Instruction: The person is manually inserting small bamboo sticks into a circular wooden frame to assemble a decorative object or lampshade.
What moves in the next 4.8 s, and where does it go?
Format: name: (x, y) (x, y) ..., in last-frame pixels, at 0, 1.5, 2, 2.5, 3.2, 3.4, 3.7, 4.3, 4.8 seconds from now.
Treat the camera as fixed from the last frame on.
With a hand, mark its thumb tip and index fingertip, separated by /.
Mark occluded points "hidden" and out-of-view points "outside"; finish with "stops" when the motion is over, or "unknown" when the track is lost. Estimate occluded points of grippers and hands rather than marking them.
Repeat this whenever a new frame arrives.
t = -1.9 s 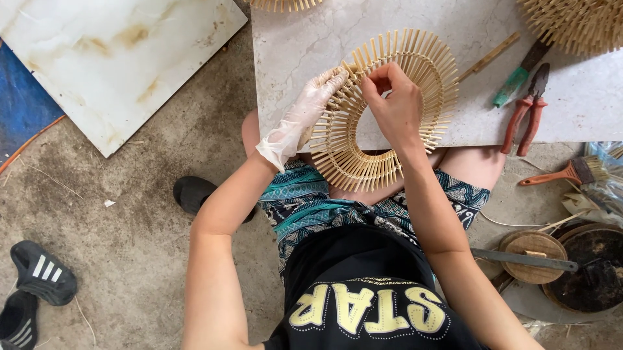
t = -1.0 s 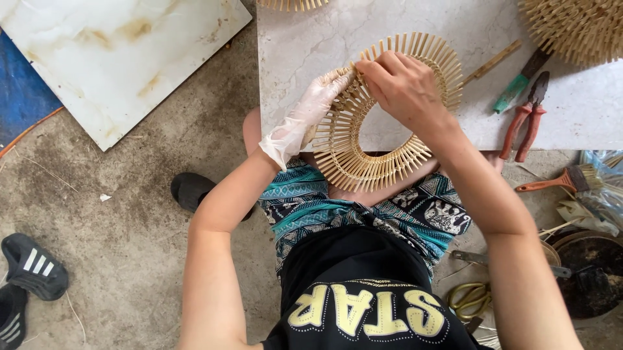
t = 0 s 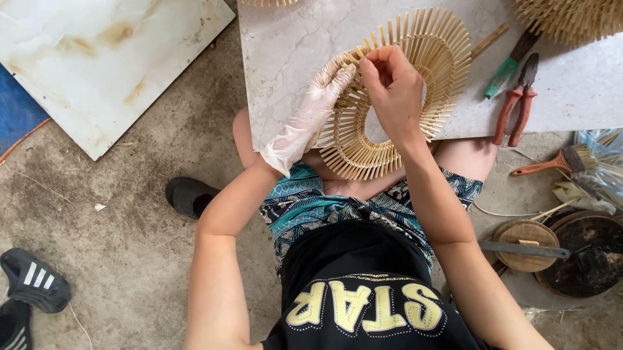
circular bamboo-stick frame: (391, 99) (394, 102) (402, 116) (397, 138) (389, 142) (393, 136) (389, 140) (368, 109) (363, 112)
left hand: (350, 71)/(358, 57) (348, 77)/(356, 61) (371, 79)/(382, 69) (372, 82)/(383, 78) (368, 82)/(378, 80) (363, 74)/(373, 73) (361, 80)/(370, 77) (311, 71)/(315, 67) (375, 93)/(388, 46)
right hand: (366, 61)/(368, 64) (392, 55)/(395, 60) (407, 64)/(400, 68) (402, 85)/(399, 90) (391, 84)/(393, 94) (387, 75)/(389, 84) (381, 75)/(382, 83) (434, 30)/(431, 36) (397, 43)/(401, 41)

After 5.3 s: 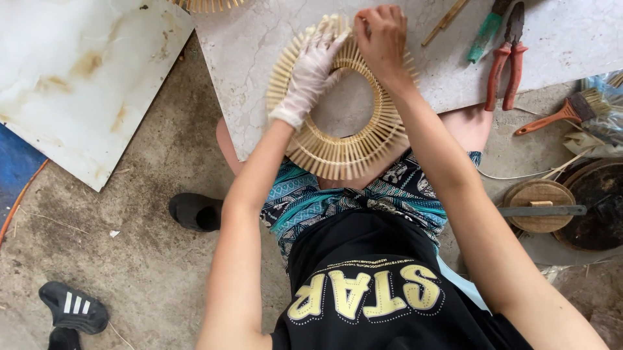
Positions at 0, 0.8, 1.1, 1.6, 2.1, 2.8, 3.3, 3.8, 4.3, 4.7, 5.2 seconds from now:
circular bamboo-stick frame: (344, 99) (348, 119) (348, 118) (346, 115) (342, 111) (349, 115) (347, 113) (345, 113) (346, 125) (343, 125) (349, 105)
left hand: (344, 74)/(345, 29) (342, 94)/(325, 46) (343, 92)/(330, 44) (348, 89)/(353, 41) (351, 86)/(358, 39) (344, 89)/(328, 40) (344, 87)/(339, 39) (348, 86)/(351, 42) (344, 102)/(335, 53) (347, 98)/(349, 55) (332, 86)/(308, 49)
right hand: (358, 20)/(359, 21) (337, 40)/(334, 36) (339, 37)/(342, 36) (364, 37)/(365, 35) (378, 36)/(379, 36) (336, 33)/(337, 33) (349, 31)/(352, 32) (366, 34)/(367, 33) (377, 37)/(377, 32) (359, 48)/(354, 44) (355, 18)/(355, 9)

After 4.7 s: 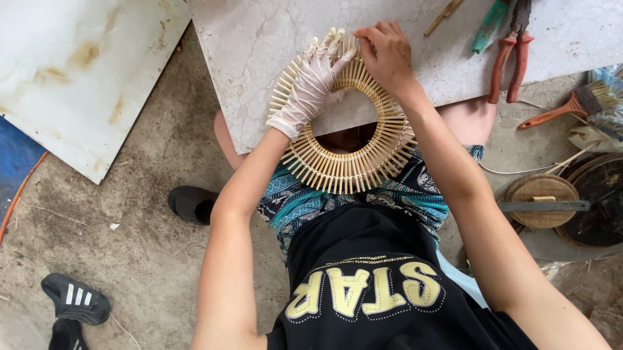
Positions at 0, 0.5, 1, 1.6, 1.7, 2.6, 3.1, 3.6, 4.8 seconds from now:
circular bamboo-stick frame: (345, 118) (351, 98) (350, 104) (350, 108) (352, 108) (354, 107) (358, 108) stops
left hand: (349, 91)/(352, 45) (334, 78)/(309, 40) (342, 80)/(322, 31) (339, 82)/(326, 35) (340, 86)/(318, 40) (351, 78)/(339, 27) (350, 82)/(337, 27) (353, 78)/(347, 28) (348, 80)/(332, 31)
right hand: (362, 39)/(357, 34) (358, 7)/outside (335, 21)/(335, 12) (338, 25)/(334, 20) (349, 15)/(346, 9) (352, 25)/(349, 20) (347, 24)/(346, 18) (360, 24)/(359, 21) (352, 20)/(346, 13)

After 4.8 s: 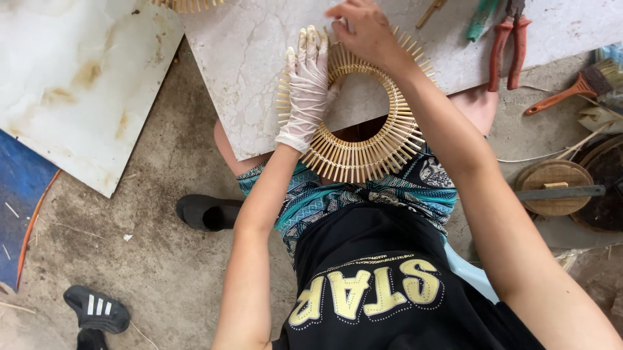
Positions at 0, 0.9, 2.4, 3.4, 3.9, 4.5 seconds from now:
left hand: (341, 80)/(321, 33) (351, 82)/(352, 31) (343, 79)/(331, 29) (341, 77)/(327, 34) (346, 75)/(330, 23) (348, 78)/(335, 29)
right hand: (340, 21)/(333, 14) (376, 24)/(376, 27) (338, 16)/(338, 13) (334, 19)/(336, 15) unknown

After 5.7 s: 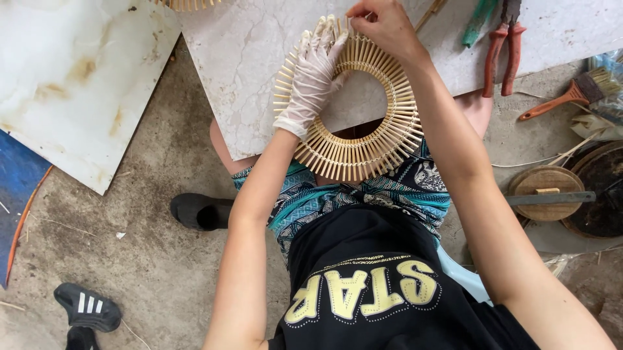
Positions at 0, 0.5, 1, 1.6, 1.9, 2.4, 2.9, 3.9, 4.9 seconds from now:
left hand: (347, 73)/(343, 28) (347, 78)/(338, 31) (349, 78)/(344, 35) (344, 78)/(329, 30) (357, 78)/(354, 23) (365, 75)/(371, 26) (338, 88)/(304, 55) (344, 83)/(334, 32) (353, 83)/(361, 40)

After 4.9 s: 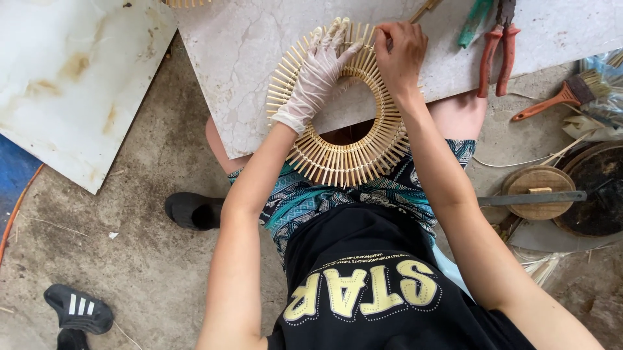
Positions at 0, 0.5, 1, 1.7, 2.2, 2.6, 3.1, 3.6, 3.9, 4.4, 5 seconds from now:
circular bamboo-stick frame: (343, 107) (343, 105) (346, 106) (345, 107) (346, 107) (347, 105) (347, 102) (348, 105) (346, 102) (342, 103) (338, 95)
left hand: (350, 81)/(359, 38) (360, 82)/(360, 36) (338, 94)/(309, 53) (341, 80)/(333, 32) (348, 78)/(344, 32) (354, 79)/(355, 32) (359, 77)/(367, 34) (336, 89)/(314, 51) (336, 76)/(315, 29) (339, 74)/(324, 26) (363, 137)/(363, 112)
right hand: (380, 32)/(381, 30) (391, 37)/(392, 35) (364, 23)/(363, 12) (351, 22)/(352, 17) (352, 21)/(353, 19) (374, 26)/(372, 22) (386, 27)/(386, 24) (346, 18)/(343, 11) (324, 23)/(320, 18) (336, 17)/(335, 13) outside

